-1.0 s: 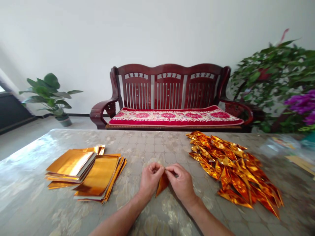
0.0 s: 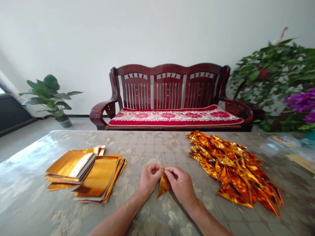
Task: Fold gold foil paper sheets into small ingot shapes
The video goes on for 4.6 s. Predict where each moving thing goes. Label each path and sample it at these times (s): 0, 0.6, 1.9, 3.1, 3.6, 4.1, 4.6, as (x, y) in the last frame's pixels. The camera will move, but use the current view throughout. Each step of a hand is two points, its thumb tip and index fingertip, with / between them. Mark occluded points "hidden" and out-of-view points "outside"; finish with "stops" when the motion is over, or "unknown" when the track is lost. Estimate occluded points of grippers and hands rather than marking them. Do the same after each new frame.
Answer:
small folded gold foil paper: (163, 184) (165, 186) (167, 167) (165, 170) stops
left hand: (165, 169)/(162, 171) (165, 169)/(163, 174) (158, 166)/(159, 164) (155, 167)/(159, 169) (156, 168)/(162, 171) (157, 169)/(163, 171) (157, 169)/(164, 171)
right hand: (167, 170)/(164, 172) (165, 172)/(165, 177) (173, 164)/(176, 166) (175, 170)/(170, 171) (174, 171)/(167, 171) stops

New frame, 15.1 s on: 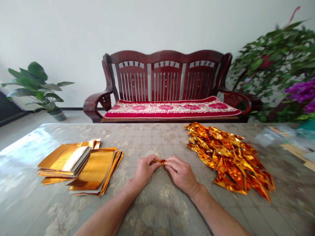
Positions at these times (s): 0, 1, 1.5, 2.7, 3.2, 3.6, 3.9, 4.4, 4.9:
left hand: (160, 163)/(162, 163) (159, 162)/(163, 162) (159, 163)/(162, 164) (160, 165)/(163, 167) (159, 165)/(162, 168) (159, 166)/(162, 169) (160, 165)/(163, 167) (160, 167)/(163, 171) (161, 169)/(162, 174)
right hand: (168, 165)/(162, 164) (173, 163)/(164, 161) (171, 164)/(165, 164) (170, 166)/(164, 164) (170, 165)/(165, 158) (168, 166)/(165, 167) (168, 166)/(164, 168) (168, 167)/(163, 168) (168, 167)/(163, 171)

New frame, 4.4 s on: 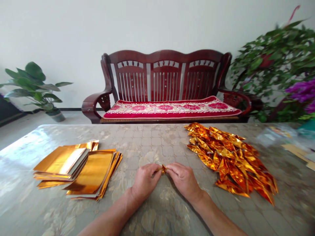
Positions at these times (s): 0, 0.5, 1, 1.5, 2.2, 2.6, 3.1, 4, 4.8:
small folded gold foil paper: (163, 169) (164, 170) (163, 168) (162, 168) (164, 163) stops
left hand: (160, 169)/(163, 173) (161, 171)/(162, 177) (161, 166)/(164, 169) (160, 167)/(162, 172) (160, 163)/(163, 165) (159, 164)/(162, 163) (157, 164)/(161, 166) (153, 162)/(158, 163) (160, 165)/(165, 163)
right hand: (168, 169)/(164, 170) (168, 169)/(163, 173) (168, 165)/(164, 169) (167, 167)/(166, 172) (171, 163)/(168, 164) (171, 165)/(167, 160) (170, 166)/(166, 166) (172, 164)/(168, 164) (170, 165)/(165, 165)

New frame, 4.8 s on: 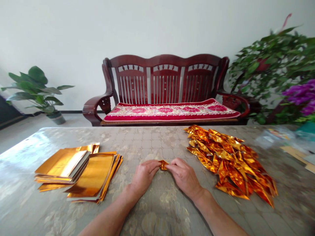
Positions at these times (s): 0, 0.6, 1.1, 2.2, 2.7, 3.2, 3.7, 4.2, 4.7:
left hand: (160, 167)/(165, 166) (159, 166)/(163, 167) (159, 168)/(161, 168) (161, 168)/(163, 169) (162, 169)/(165, 172) (162, 169)/(165, 173) (165, 167)/(162, 168) (165, 166)/(158, 166) (166, 168)/(158, 167)
right hand: (170, 167)/(165, 167) (171, 167)/(164, 166) (169, 168)/(162, 167) (168, 169)/(166, 170) (169, 168)/(166, 170) (168, 168)/(164, 170) (168, 167)/(164, 166) (166, 170)/(162, 162) (163, 170)/(163, 158)

